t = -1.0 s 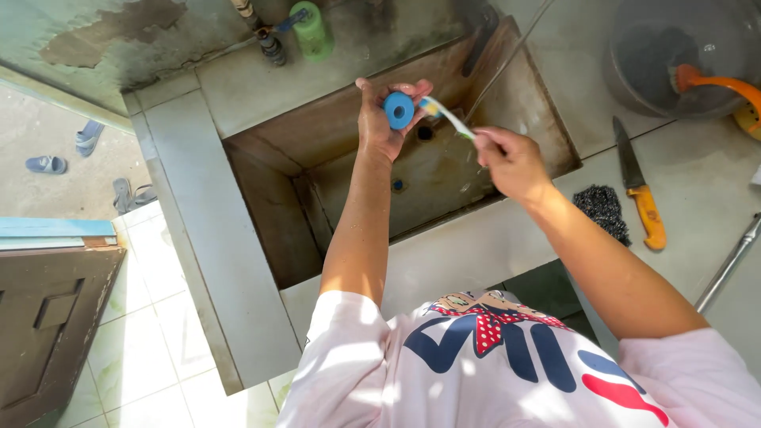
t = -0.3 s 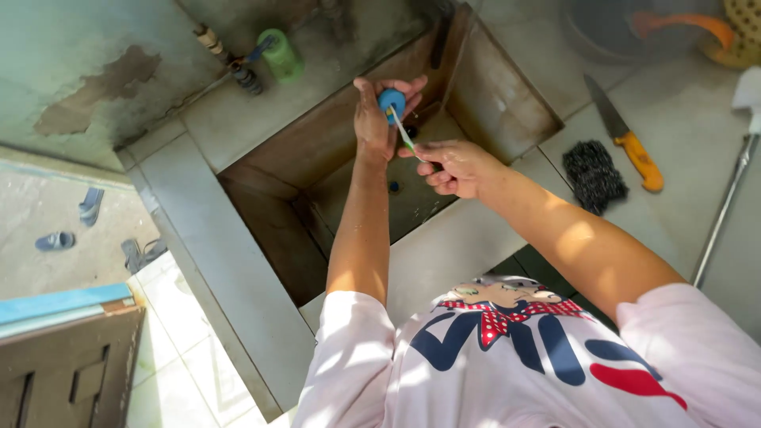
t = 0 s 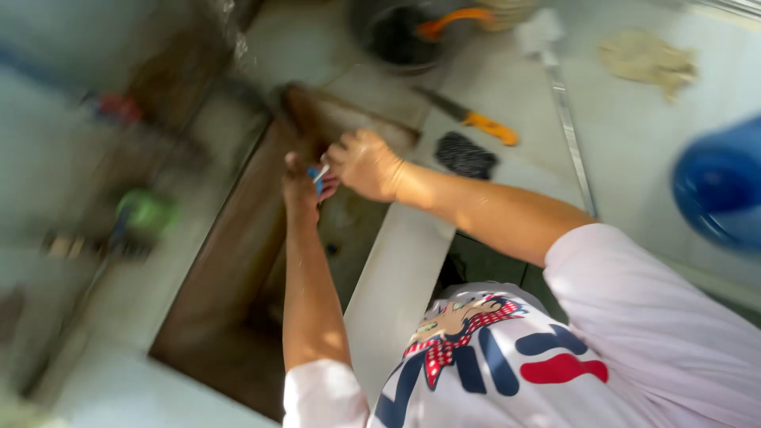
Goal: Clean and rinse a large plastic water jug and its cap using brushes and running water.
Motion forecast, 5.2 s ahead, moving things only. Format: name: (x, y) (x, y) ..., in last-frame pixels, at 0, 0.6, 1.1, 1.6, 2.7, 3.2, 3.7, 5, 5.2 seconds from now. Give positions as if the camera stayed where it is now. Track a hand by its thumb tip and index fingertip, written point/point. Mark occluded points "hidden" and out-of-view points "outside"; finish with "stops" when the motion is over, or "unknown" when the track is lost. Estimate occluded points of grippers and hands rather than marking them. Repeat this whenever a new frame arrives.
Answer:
blue plastic jug cap: (316, 180) (415, 122) hidden hidden (343, 149) (339, 148) (323, 178) (304, 175) (297, 167)
white and green toothbrush: (323, 171) (420, 121) (412, 129) (382, 140) (400, 109) (368, 161) (436, 27) stops
left hand: (286, 154)/(322, 169) (398, 84)/(422, 115) (401, 92)/(412, 128) (357, 112)/(371, 139) (300, 134)/(348, 129) (295, 144)/(337, 130) (285, 180)/(317, 163) (264, 198)/(291, 168) (256, 194)/(282, 160)
right hand: (351, 169)/(334, 156) (452, 133)/(447, 126) (446, 136)/(446, 129) (406, 145)/(401, 132) (413, 114)/(410, 102) (389, 161)/(390, 165) (401, 74)/(392, 66) (337, 156)/(327, 158) (328, 153)/(319, 154)

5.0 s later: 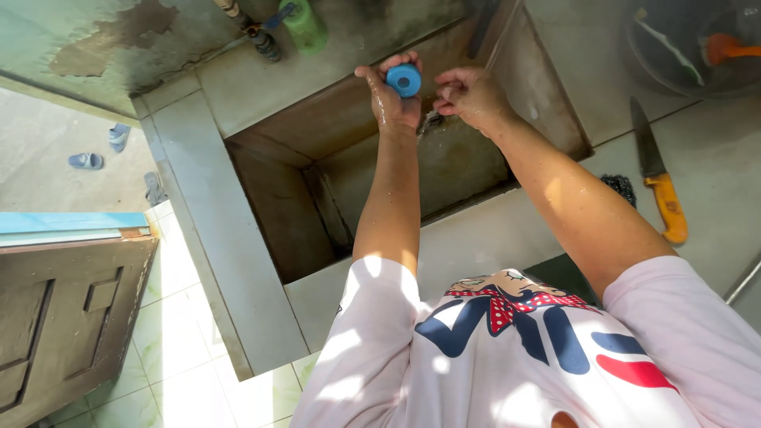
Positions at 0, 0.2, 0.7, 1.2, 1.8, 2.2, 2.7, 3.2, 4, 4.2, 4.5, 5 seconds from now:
blue plastic jug cap: (403, 81) (404, 69) (451, 76) (443, 114) (440, 112) (451, 101) (454, 103) (460, 65) outside hidden hidden hidden
left hand: (353, 70)/(398, 64) (350, 60)/(398, 50) (423, 71)/(449, 67) (439, 120)/(439, 107) (428, 110)/(435, 99) (459, 107)/(454, 93) (450, 109)/(449, 94) (463, 75)/(464, 51) outside unknown
right hand: (445, 91)/(436, 84) (441, 81)/(433, 74) (458, 81)/(454, 68) (460, 124)/(453, 103) (452, 112)/(446, 105) (456, 104)/(453, 88) (461, 104)/(457, 90) (481, 83)/(461, 53) outside unknown

